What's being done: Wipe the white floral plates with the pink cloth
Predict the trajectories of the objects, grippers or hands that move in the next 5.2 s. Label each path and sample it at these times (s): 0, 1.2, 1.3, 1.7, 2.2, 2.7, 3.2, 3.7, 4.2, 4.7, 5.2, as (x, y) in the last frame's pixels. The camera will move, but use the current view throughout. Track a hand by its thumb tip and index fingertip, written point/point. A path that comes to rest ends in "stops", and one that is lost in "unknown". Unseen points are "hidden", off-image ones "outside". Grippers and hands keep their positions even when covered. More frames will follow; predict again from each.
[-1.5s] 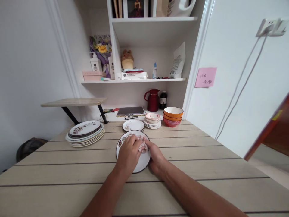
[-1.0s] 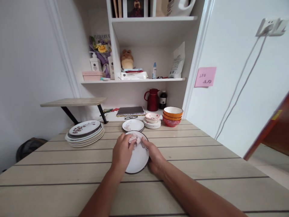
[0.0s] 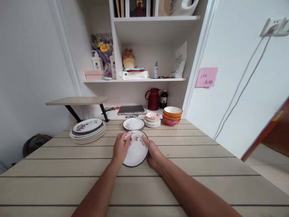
white floral plate with dark rim: (134, 148) (134, 148) (135, 148) (133, 151) (132, 151) (138, 142) (131, 152) (139, 139) (134, 148) (141, 140) (143, 138)
pink cloth: (129, 138) (143, 147) (144, 146) (134, 138) (144, 147) (134, 139) (137, 140) (140, 144) (128, 137) (145, 147) (149, 149)
left hand: (128, 137)/(129, 135) (140, 150)/(144, 146) (139, 151)/(146, 148) (131, 144)/(133, 138) (140, 150)/(144, 146) (130, 145)/(132, 139) (135, 143)/(137, 135) (137, 149)/(141, 140) (127, 140)/(126, 134) (141, 151)/(147, 142) (142, 153)/(150, 147)
right hand: (141, 136)/(136, 140) (145, 135)/(138, 139) (145, 135)/(138, 139) (142, 136)/(135, 141) (142, 136)/(136, 143) (148, 133)/(140, 135) (141, 135)/(133, 140) (150, 132)/(142, 133) (143, 135)/(136, 138) (151, 131)/(143, 133) (153, 132)/(143, 133)

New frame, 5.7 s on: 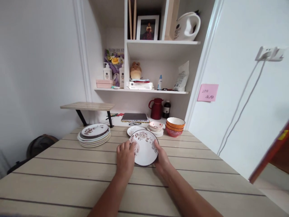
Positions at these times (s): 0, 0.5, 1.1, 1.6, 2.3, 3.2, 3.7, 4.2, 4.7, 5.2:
white floral plate with dark rim: (144, 148) (145, 149) (138, 156) (142, 152) (139, 155) (139, 153) (142, 152) (145, 150) (141, 155) (143, 152)
pink cloth: (135, 147) (143, 151) (145, 152) (135, 146) (139, 146) (148, 154) (134, 147) (139, 149) (130, 146) (134, 144)
left hand: (132, 150)/(135, 144) (139, 157)/(146, 149) (142, 157)/(149, 146) (133, 152)/(134, 142) (137, 154)/(141, 142) (143, 161)/(151, 148) (133, 153)/(134, 142) (136, 157)/(139, 143) (129, 150)/(126, 143) (133, 153)/(133, 140)
right hand: (153, 140)/(148, 141) (154, 142)/(148, 142) (147, 144)/(140, 146) (151, 142)/(143, 143) (148, 143)/(140, 145) (149, 142)/(142, 145) (151, 143)/(145, 144) (154, 142)/(147, 144) (148, 143)/(143, 147) (152, 143)/(146, 144)

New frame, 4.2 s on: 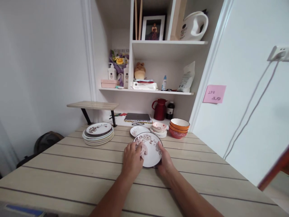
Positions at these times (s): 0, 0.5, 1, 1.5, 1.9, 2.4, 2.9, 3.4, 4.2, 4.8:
white floral plate with dark rim: (148, 150) (144, 155) (146, 152) (143, 154) (142, 158) (147, 151) (145, 151) (149, 147) (142, 155) (145, 151)
pink cloth: (142, 149) (133, 146) (137, 143) (149, 152) (140, 144) (145, 152) (155, 158) (144, 148) (151, 152) (138, 143)
left hand: (139, 156)/(142, 143) (132, 149)/(129, 143) (136, 153)/(136, 139) (143, 159)/(151, 150) (137, 152)/(140, 141) (142, 158)/(145, 147) (148, 162)/(157, 153) (141, 155)/(144, 147) (152, 161)/(153, 148) (138, 147)/(137, 143)
right hand: (157, 142)/(151, 144) (152, 144)/(146, 147) (155, 143)/(149, 144) (153, 142)/(146, 145) (151, 143)/(143, 146) (158, 142)/(150, 143) (156, 142)/(149, 145) (161, 141)/(153, 140) (153, 143)/(144, 145) (154, 142)/(147, 144)

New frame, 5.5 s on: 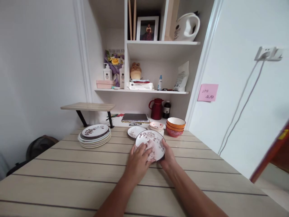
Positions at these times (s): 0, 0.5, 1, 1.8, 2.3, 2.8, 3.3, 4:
white floral plate with dark rim: (150, 146) (142, 153) (147, 148) (142, 156) (146, 147) (140, 157) (151, 145) (144, 153)
pink cloth: (149, 151) (136, 143) (147, 154) (141, 146) (139, 145) (140, 143) (148, 152) (147, 156)
left hand: (152, 160)/(152, 150) (139, 149)/(136, 141) (151, 160)/(154, 150) (144, 155)/(146, 145) (137, 151)/(140, 145) (141, 153)/(143, 140) (149, 156)/(151, 151) (148, 161)/(151, 149)
right hand: (160, 139)/(153, 139) (150, 143)/(144, 145) (157, 141)/(149, 141) (150, 144)/(143, 145) (157, 139)/(150, 140) (148, 144)/(141, 145) (162, 138)/(154, 138) (152, 144)/(146, 145)

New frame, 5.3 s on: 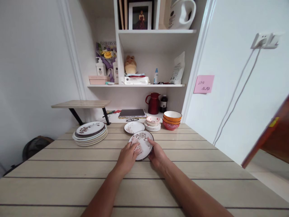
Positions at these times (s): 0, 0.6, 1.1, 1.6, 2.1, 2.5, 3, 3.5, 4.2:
white floral plate with dark rim: (141, 145) (140, 146) (140, 145) (141, 146) (141, 146) (135, 152) (137, 150) (135, 150) (139, 147)
left hand: (138, 150)/(140, 145) (135, 149)/(140, 143) (137, 150)/(141, 142) (142, 156)/(142, 139) (140, 153)/(141, 144) (142, 150)/(145, 150) (133, 146)/(135, 145) (139, 148)/(143, 148) (141, 152)/(145, 141)
right hand: (147, 139)/(144, 140) (146, 139)/(144, 140) (147, 137)/(143, 139) (149, 138)/(144, 140) (149, 137)/(143, 140) (143, 140)/(138, 143) (146, 138)/(139, 140) (144, 139)/(138, 142) (148, 137)/(142, 139)

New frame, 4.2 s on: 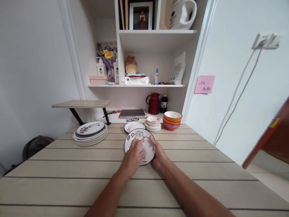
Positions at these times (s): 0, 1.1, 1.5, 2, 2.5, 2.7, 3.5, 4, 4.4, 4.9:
white floral plate with dark rim: (140, 147) (140, 145) (138, 149) (142, 144) (140, 147) (142, 144) (146, 140) (141, 146) (143, 143) (140, 147)
pink cloth: (141, 149) (147, 140) (144, 138) (149, 147) (138, 141) (144, 144) (148, 149) (137, 139) (148, 147) (133, 140)
left hand: (142, 152)/(146, 142) (145, 141)/(149, 138) (143, 142)/(144, 136) (143, 153)/(153, 151) (136, 143)/(138, 138) (138, 147)/(144, 143) (142, 152)/(149, 148) (132, 145)/(137, 136) (140, 153)/(149, 145) (133, 142)/(133, 137)
right hand: (149, 137)/(143, 139) (151, 135)/(143, 138) (148, 135)/(140, 139) (152, 133)/(144, 138) (150, 134)/(140, 139) (153, 133)/(142, 136) (158, 132)/(148, 132) (150, 134)/(142, 137) (153, 134)/(144, 136) (148, 135)/(142, 138)

